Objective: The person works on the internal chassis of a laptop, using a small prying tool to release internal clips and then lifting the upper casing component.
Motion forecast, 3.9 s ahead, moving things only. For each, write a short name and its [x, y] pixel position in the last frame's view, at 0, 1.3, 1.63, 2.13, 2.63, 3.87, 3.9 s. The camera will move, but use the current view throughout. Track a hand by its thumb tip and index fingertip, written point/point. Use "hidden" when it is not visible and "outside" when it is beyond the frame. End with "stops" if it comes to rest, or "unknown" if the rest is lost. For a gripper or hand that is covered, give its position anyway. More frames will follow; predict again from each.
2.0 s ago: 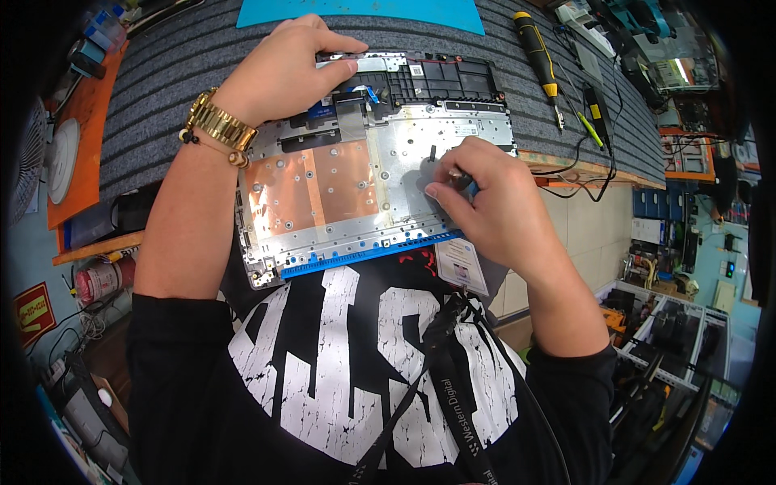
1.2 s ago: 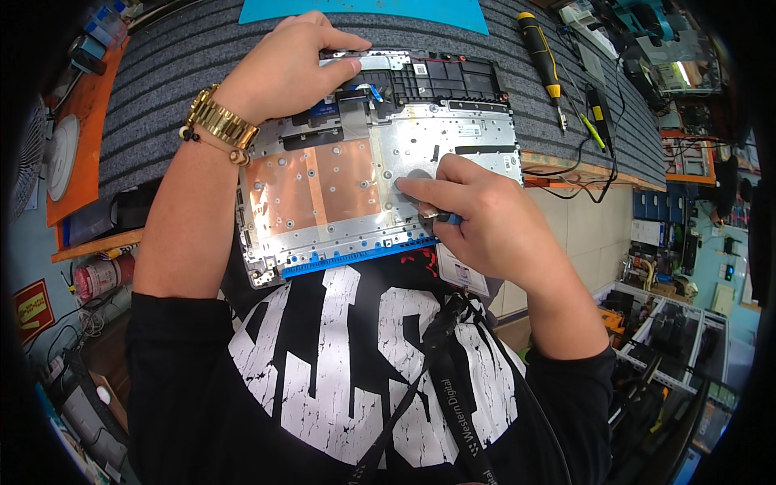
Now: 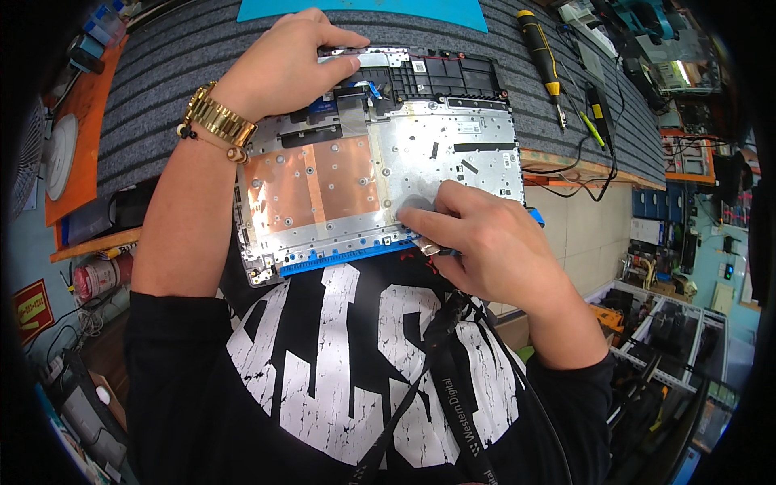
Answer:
blue and black utility knife: [466, 235] [517, 179] [522, 179] [489, 229] [474, 229] [495, 229] [497, 232]
right hand: [448, 253]/[408, 215] [475, 179]/[475, 153] [486, 183]/[493, 146] [476, 226]/[458, 196] [468, 230]/[443, 199] [482, 232]/[458, 203] [485, 231]/[461, 202]

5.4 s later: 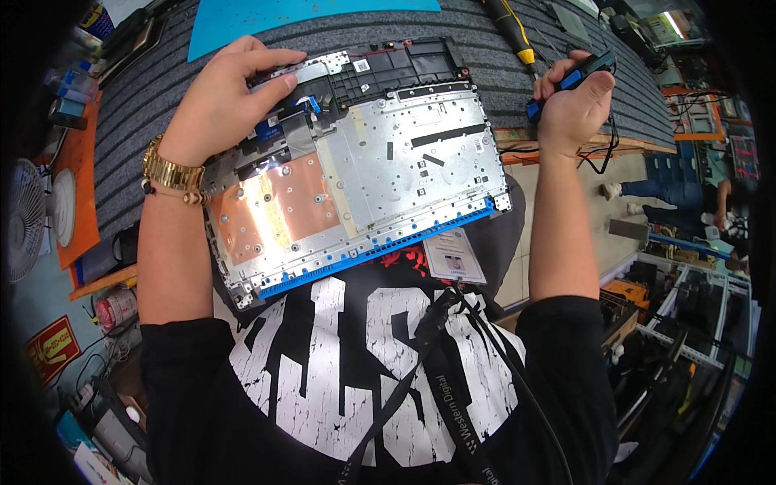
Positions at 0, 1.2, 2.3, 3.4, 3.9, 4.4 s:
blue and black utility knife: [571, 82] [548, 113] [462, 187] [453, 195] [449, 186] [449, 183]
left hand: [290, 80]/[297, 58] [331, 71]/[333, 48] [346, 82]/[354, 52] [350, 81]/[350, 45] [350, 82]/[350, 49] [353, 76]/[352, 47]
right hand: [619, 72]/[571, 52] [543, 119]/[516, 124] [466, 202]/[441, 158] [453, 190]/[427, 160] [446, 185]/[428, 159] [453, 185]/[432, 159]

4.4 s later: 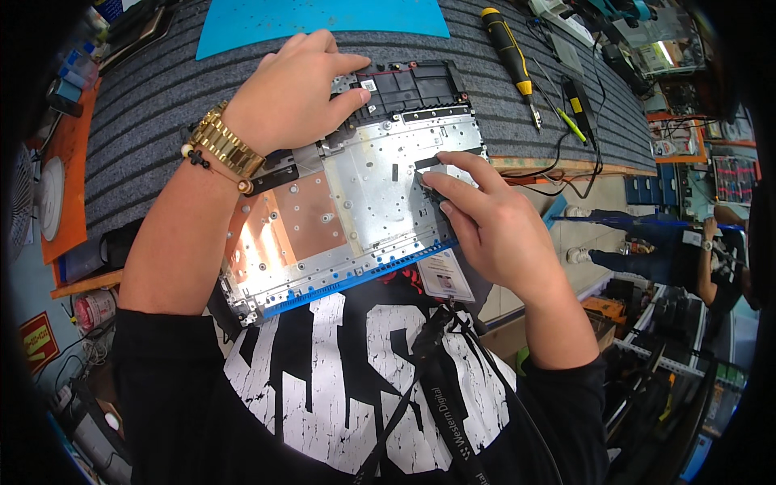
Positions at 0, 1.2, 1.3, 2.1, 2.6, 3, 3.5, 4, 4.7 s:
blue and black utility knife: [446, 206] [453, 229] [454, 230] [441, 232] [469, 193] [466, 184] [475, 220] [478, 194] [481, 227]
right hand: [450, 209]/[432, 182] [464, 230]/[432, 203] [463, 230]/[430, 201] [449, 233]/[427, 200] [463, 216]/[431, 193] [463, 211]/[424, 185] [466, 223]/[442, 194] [443, 204]/[451, 182] [471, 234]/[453, 213]

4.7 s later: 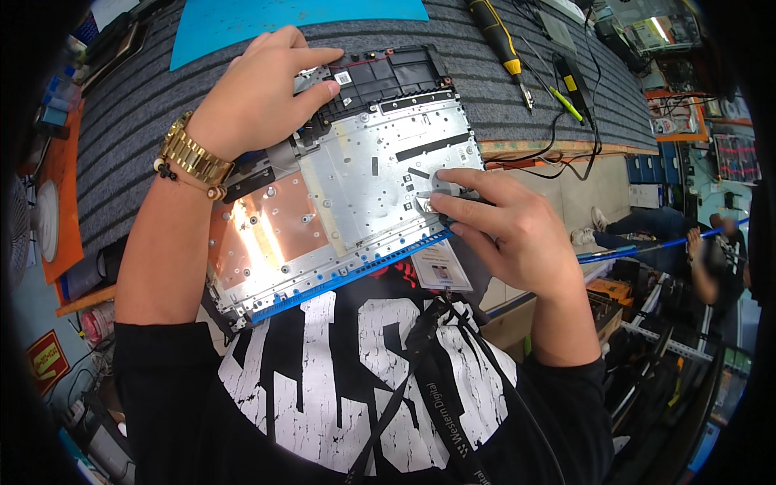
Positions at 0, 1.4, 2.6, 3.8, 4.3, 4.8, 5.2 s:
blue and black utility knife: [473, 216] [481, 191] [477, 194] [478, 189] [492, 146] [491, 138] [504, 154]
right hand: [463, 223]/[441, 203] [455, 208]/[433, 194] [459, 219]/[432, 201] [451, 187]/[441, 163] [460, 164]/[445, 157] [471, 167]/[447, 157] [483, 161]/[459, 147]

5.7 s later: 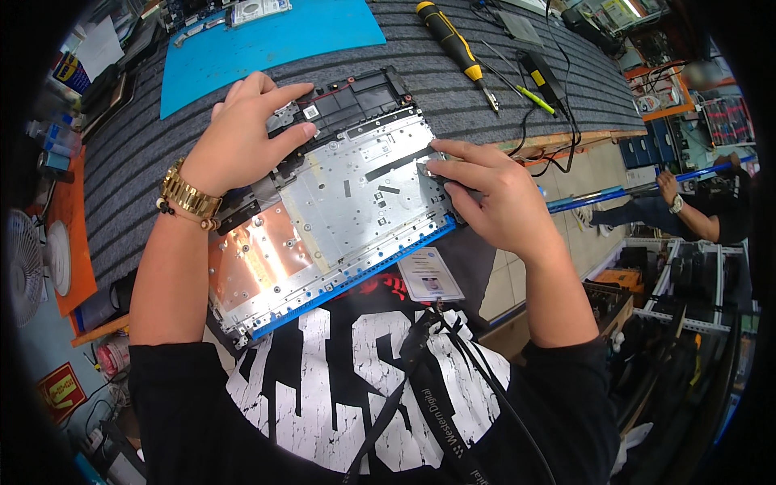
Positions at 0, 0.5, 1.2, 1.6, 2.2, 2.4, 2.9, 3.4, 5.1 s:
blue and black utility knife: [474, 189] [466, 193] [475, 177] [486, 114] [482, 164] [482, 164] [479, 164] [484, 155] [486, 169]
right hand: [455, 186]/[436, 167] [448, 190]/[433, 171] [453, 179]/[435, 162] [459, 155]/[437, 151] [460, 171]/[438, 160] [461, 171]/[436, 157] [462, 172]/[438, 158] [456, 176]/[437, 167] [464, 168]/[448, 151]

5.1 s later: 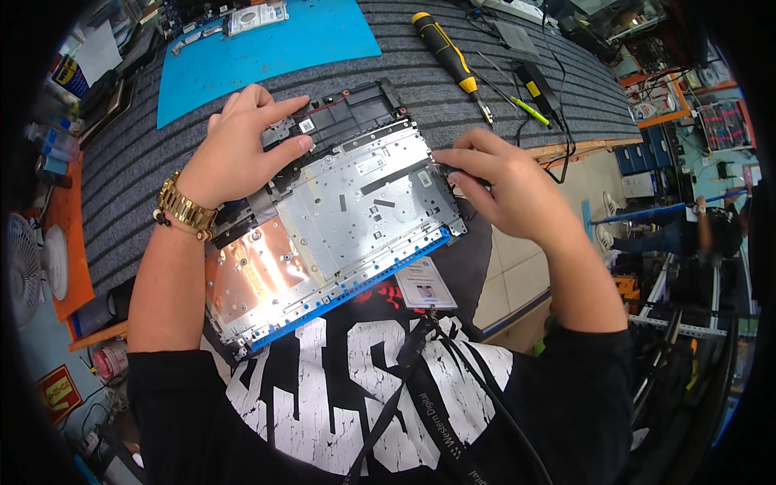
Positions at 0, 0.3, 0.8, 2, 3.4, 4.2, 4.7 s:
blue and black utility knife: [479, 182] [474, 186] [478, 184] [465, 189] [471, 119] [459, 169] [452, 182]
right hand: [457, 180]/[442, 163] [449, 181]/[439, 167] [450, 184]/[437, 174] [448, 185]/[424, 168] [449, 154]/[420, 150] [438, 177]/[413, 163] [426, 185]/[407, 175]

